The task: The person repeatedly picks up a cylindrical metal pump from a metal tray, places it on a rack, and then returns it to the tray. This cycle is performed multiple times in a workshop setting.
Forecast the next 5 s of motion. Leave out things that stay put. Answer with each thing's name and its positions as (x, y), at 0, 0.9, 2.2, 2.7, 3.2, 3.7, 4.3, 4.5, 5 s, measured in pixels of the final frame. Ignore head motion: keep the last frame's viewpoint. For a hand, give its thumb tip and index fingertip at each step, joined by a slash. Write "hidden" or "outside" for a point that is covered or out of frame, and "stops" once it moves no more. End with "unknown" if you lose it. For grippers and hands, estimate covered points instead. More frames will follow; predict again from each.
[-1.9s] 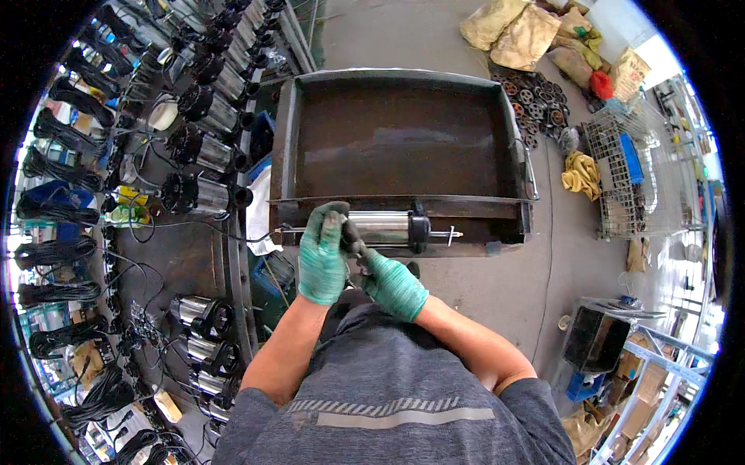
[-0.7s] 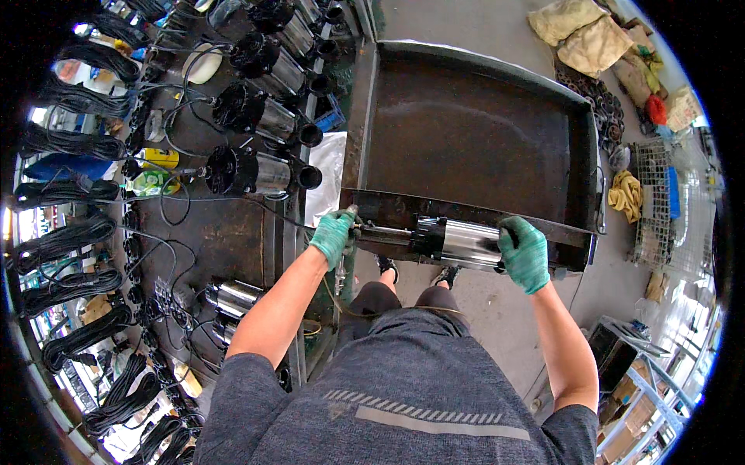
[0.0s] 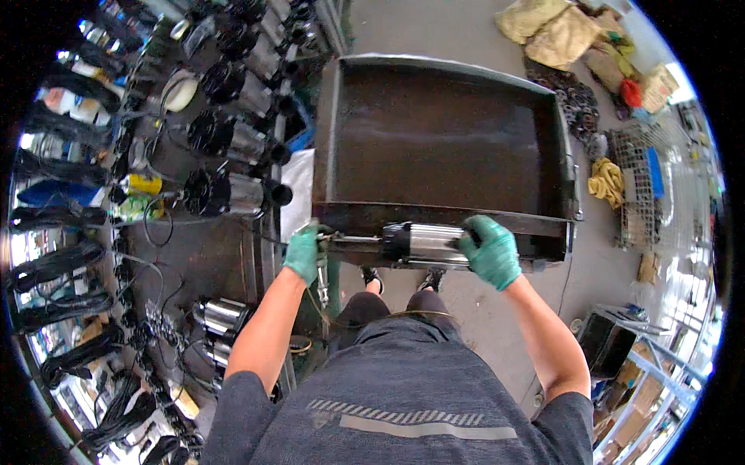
steel pump with black ends and cable: (431, 244) (448, 247) (486, 226) (477, 166) (443, 163) (431, 162) stops
air gun with yellow hose: (324, 241) (572, 265) hidden (571, 238) stops
left hand: (315, 219)/(324, 229) (426, 246)/(430, 238) (302, 282)/(287, 278) (358, 183)/(362, 175) (348, 179)/(345, 177) (346, 179)/(340, 180) (339, 178)/(331, 182) stops
right hand: (465, 236)/(468, 226) (566, 279)/(570, 276) (543, 217)/(538, 213) (509, 159)/(510, 152) (470, 161)/(472, 145) (499, 174)/(500, 161) (535, 182)/(537, 189) stops

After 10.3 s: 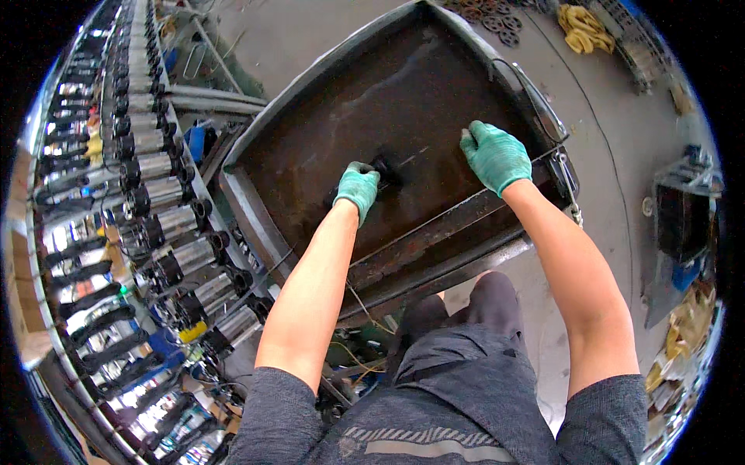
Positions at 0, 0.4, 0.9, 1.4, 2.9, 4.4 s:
steel pump with black ends and cable: (364, 180) (371, 182) (367, 196) (368, 203) (348, 211) (384, 294)
cross-shaped metal air fitting: (412, 157) (411, 163) (408, 185) (410, 197) (396, 212) (453, 270)
left hand: (377, 170)/(374, 170) (372, 167)/(370, 169) (358, 193)/(358, 195) (360, 200)/(356, 207) (330, 228)/(318, 238) (310, 323)/(296, 318)
right hand: (466, 133)/(477, 137) (463, 132)/(471, 136) (462, 133)/(470, 138) (461, 134)/(469, 138) (458, 135)/(466, 134) (450, 253)/(446, 236)

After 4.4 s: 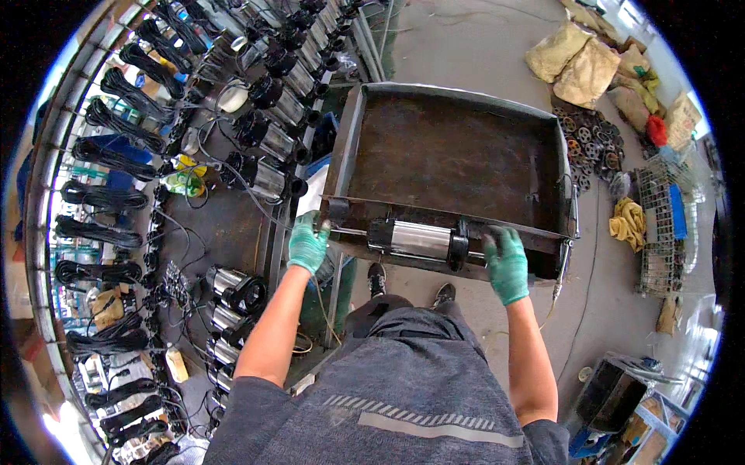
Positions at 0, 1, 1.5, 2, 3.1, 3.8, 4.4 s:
cross-shaped metal air fitting: (478, 255) (489, 258) stops
metal hand driver: (340, 230) (355, 228) (358, 229) (354, 229) (356, 230) (349, 219) (327, 238)
left hand: (332, 224)/(322, 213) (348, 215)/(349, 217) (343, 239)/(347, 224) (346, 222)/(349, 223) (346, 226)/(351, 219) (333, 212)/(337, 227) (325, 251)/(318, 229)
right hand: (487, 241)/(490, 230) (443, 225)/(450, 224) (442, 225)/(448, 225) (441, 225)/(448, 224) (444, 226)/(450, 226) (450, 226)/(455, 222) (444, 226)/(450, 225)

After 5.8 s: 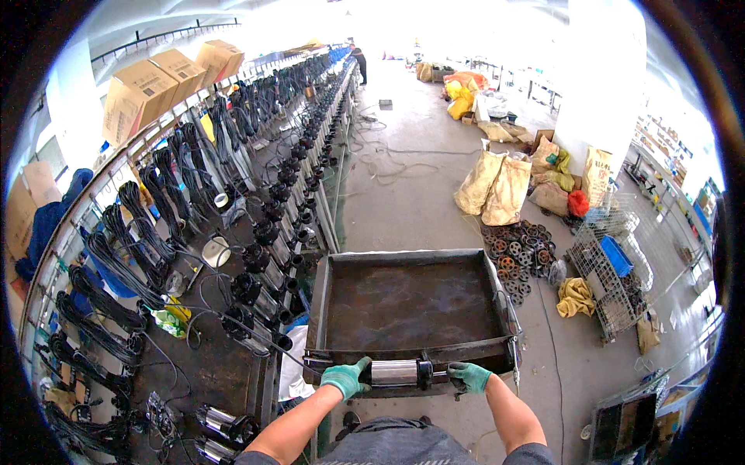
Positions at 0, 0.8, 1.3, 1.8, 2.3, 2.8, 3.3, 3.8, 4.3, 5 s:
steel pump with black ends and cable: (393, 373) (392, 373) (392, 374) (391, 374) (390, 371) (457, 360) (451, 362) (445, 362) (388, 372) (444, 364)
cross-shaped metal air fitting: (443, 373) (443, 374) (446, 373) (440, 375) (466, 368) (509, 356) hidden hidden hidden hidden
left hand: (367, 388)/(368, 360) (367, 389)/(367, 361) (366, 389)/(366, 360) (367, 390)/(365, 359) (350, 366)/(350, 355) (373, 358)/(378, 346) (397, 370)/(403, 356) (367, 361)/(369, 343) (312, 364)/(311, 347) (376, 371)/(375, 354)
right hand: (447, 371)/(445, 373) (455, 378)/(454, 378) (451, 364)/(441, 369) (441, 375)/(436, 371) (478, 370)/(477, 367) (510, 363)/(512, 359) (481, 370)/(483, 364) (470, 367)/(471, 362) (420, 364)/(426, 356) (466, 367)/(469, 361)

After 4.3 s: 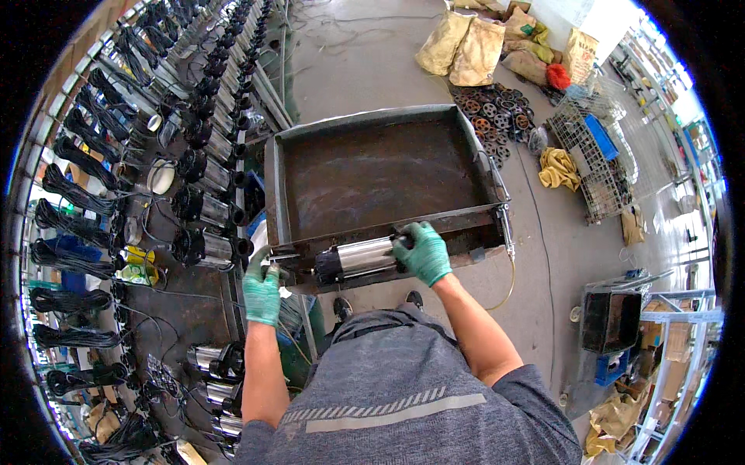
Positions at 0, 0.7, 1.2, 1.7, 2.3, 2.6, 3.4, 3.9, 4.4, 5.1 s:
steel pump with black ends and cable: (364, 257) (428, 240) (419, 242) (251, 301) (203, 322) stops
steel pump with black ends and cable: (207, 249) (207, 249) (207, 249) (207, 249) (207, 249) (207, 249) (245, 272) (374, 256) (367, 254) (360, 256)
left hand: (276, 266)/(270, 246) (346, 263)/(341, 242) (288, 280)/(281, 282) (168, 316)/(173, 322) (164, 326)/(163, 330) (182, 293)/(178, 291) (167, 277)/(194, 283) (306, 256)/(318, 263) (321, 265)/(314, 265) (339, 274)/(316, 263)
right hand: (399, 242)/(406, 232) (453, 240)/(454, 233) (463, 236)/(455, 221) (305, 274)/(303, 270) (220, 317)/(226, 313) (260, 286)/(263, 280) (323, 269)/(320, 255) (413, 244)/(414, 233) (401, 246)/(412, 231) (501, 240)/(504, 238)

